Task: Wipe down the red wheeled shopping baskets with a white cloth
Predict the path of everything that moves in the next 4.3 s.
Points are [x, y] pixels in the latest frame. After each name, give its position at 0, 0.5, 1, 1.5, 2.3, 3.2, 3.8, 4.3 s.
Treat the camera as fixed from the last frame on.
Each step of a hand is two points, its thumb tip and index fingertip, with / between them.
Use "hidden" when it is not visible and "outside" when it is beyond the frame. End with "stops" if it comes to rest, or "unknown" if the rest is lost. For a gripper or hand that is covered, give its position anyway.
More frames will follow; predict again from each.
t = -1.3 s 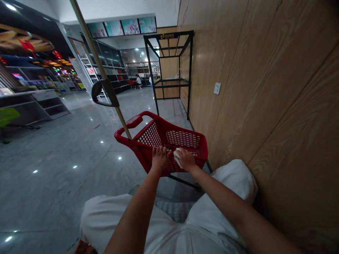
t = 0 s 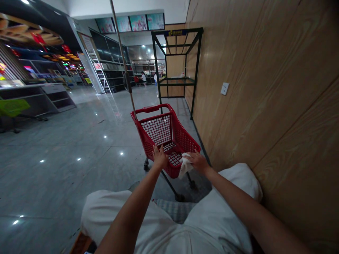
white cloth: [185, 165] [186, 162] [185, 163] [184, 164] [176, 167] [188, 164] stops
left hand: [165, 154]/[161, 146] [183, 160]/[181, 151] [174, 157]/[175, 152] [170, 158]/[172, 151] [172, 158]/[173, 153] [174, 159]/[176, 156] stops
right hand: [189, 162]/[182, 158] [188, 160]/[183, 155] [188, 159]/[183, 154] [185, 161]/[182, 155] [177, 165]/[173, 159] [188, 162]/[185, 157] stops

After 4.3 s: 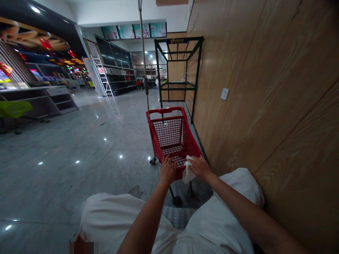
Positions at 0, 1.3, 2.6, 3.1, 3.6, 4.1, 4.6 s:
white cloth: [188, 170] [189, 171] [186, 170] [173, 170] [168, 160] [175, 167] [188, 169]
left hand: [175, 163]/[177, 161] [175, 163]/[177, 162] [187, 174]/[186, 167] [174, 174]/[177, 167] [168, 158]/[173, 155] [179, 168]/[182, 162] [194, 162]/[193, 160]
right hand: [190, 167]/[186, 160] [188, 170]/[184, 161] [189, 163]/[189, 167] [192, 160]/[194, 165] [191, 159]/[191, 163] [180, 170]/[182, 169] [194, 164]/[193, 164]

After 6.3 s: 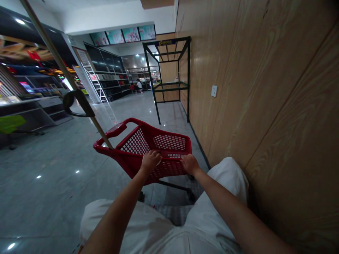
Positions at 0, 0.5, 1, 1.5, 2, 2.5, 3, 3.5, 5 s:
red wheeled shopping basket: [149, 150] [153, 150] [154, 149] [153, 149] [155, 149] [155, 148] [155, 149] [161, 151] [172, 145]
white cloth: [157, 162] [156, 161] [177, 164] [163, 154] [147, 156] [171, 165] [157, 152] [139, 153] [143, 138]
left hand: [161, 159]/[161, 158] [159, 158]/[160, 157] [179, 161]/[179, 158] [169, 157]/[169, 156] [151, 156]/[152, 155] [174, 160]/[175, 158] [166, 158]/[165, 156] [142, 153]/[145, 151] [143, 141]/[147, 139]
right hand: [181, 160]/[182, 161] [183, 158]/[185, 159] [183, 159]/[184, 160] [184, 158]/[185, 160] [185, 157]/[186, 159] [185, 158]/[187, 160] [186, 158]/[187, 160] [194, 155]/[195, 157] [153, 149]/[156, 143]

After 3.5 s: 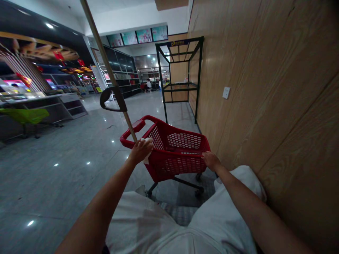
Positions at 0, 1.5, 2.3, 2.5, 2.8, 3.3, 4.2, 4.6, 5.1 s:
red wheeled shopping basket: [168, 150] [180, 145] [186, 144] stops
white cloth: [147, 150] [152, 135] [173, 134] [162, 130] [167, 130] [170, 141] [177, 141] [171, 141] [174, 143]
left hand: [150, 150]/[154, 148] [152, 139]/[156, 137] [171, 138]/[173, 138] [165, 131]/[167, 133] [171, 132]/[172, 133] [177, 130]/[178, 131] [193, 135]/[190, 132] [176, 129]/[174, 131] [183, 130]/[179, 132]
right hand: [202, 157]/[202, 159] [161, 147]/[164, 141] [190, 139]/[190, 142] [195, 137]/[197, 134] [181, 143]/[183, 135] [188, 141]/[189, 135] [195, 139]/[195, 137] stops

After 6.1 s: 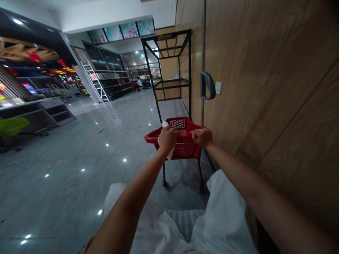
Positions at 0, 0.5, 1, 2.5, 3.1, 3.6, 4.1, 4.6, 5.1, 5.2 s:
red wheeled shopping basket: [180, 140] [177, 131] [178, 123] [175, 126] [173, 129] [171, 128] [170, 128] [171, 130] stops
white cloth: [167, 138] [163, 133] [166, 127] [173, 135] [178, 136] [183, 134] [184, 134] [173, 135] [174, 138] [175, 137]
left hand: [176, 131]/[175, 131] [166, 128]/[166, 133] [170, 127]/[173, 126] [173, 129]/[174, 132] [180, 133]/[180, 131] [183, 131]/[184, 129] [185, 130]/[185, 126] [174, 134]/[173, 133] [173, 138]/[173, 137] [176, 137]/[175, 135]
right hand: [192, 134]/[191, 133] [193, 129]/[191, 129] [179, 123]/[177, 122] [188, 129]/[186, 131] [189, 126]/[192, 128] [191, 124]/[193, 126] [189, 123]/[192, 125] [184, 130]/[183, 127] [185, 132]/[186, 130] [184, 132]/[185, 131]

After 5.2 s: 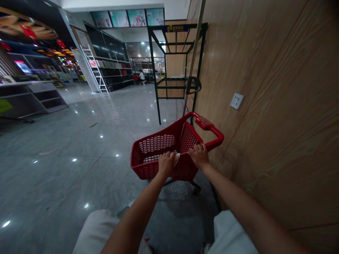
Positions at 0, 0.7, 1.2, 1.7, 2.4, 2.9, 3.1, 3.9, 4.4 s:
red wheeled shopping basket: [174, 148] [175, 148] [180, 150] [179, 148] [181, 150] [182, 148] [183, 147] stops
white cloth: [176, 158] [183, 157] [167, 162] [167, 161] [167, 163] [175, 162] [171, 166] [171, 177] [160, 171]
left hand: [178, 158]/[177, 154] [183, 156]/[182, 153] [169, 161]/[168, 159] [168, 159]/[168, 157] [169, 161]/[168, 159] [175, 162]/[173, 160] [172, 166]/[170, 164] [171, 182]/[171, 178] [162, 171]/[164, 168]
right hand: [189, 152]/[190, 151] [188, 153]/[189, 152] [192, 154]/[194, 153] [191, 152]/[193, 152] [192, 154]/[194, 154] [185, 161]/[181, 156] [185, 167]/[179, 158] [180, 179]/[174, 173] [186, 171]/[182, 171]

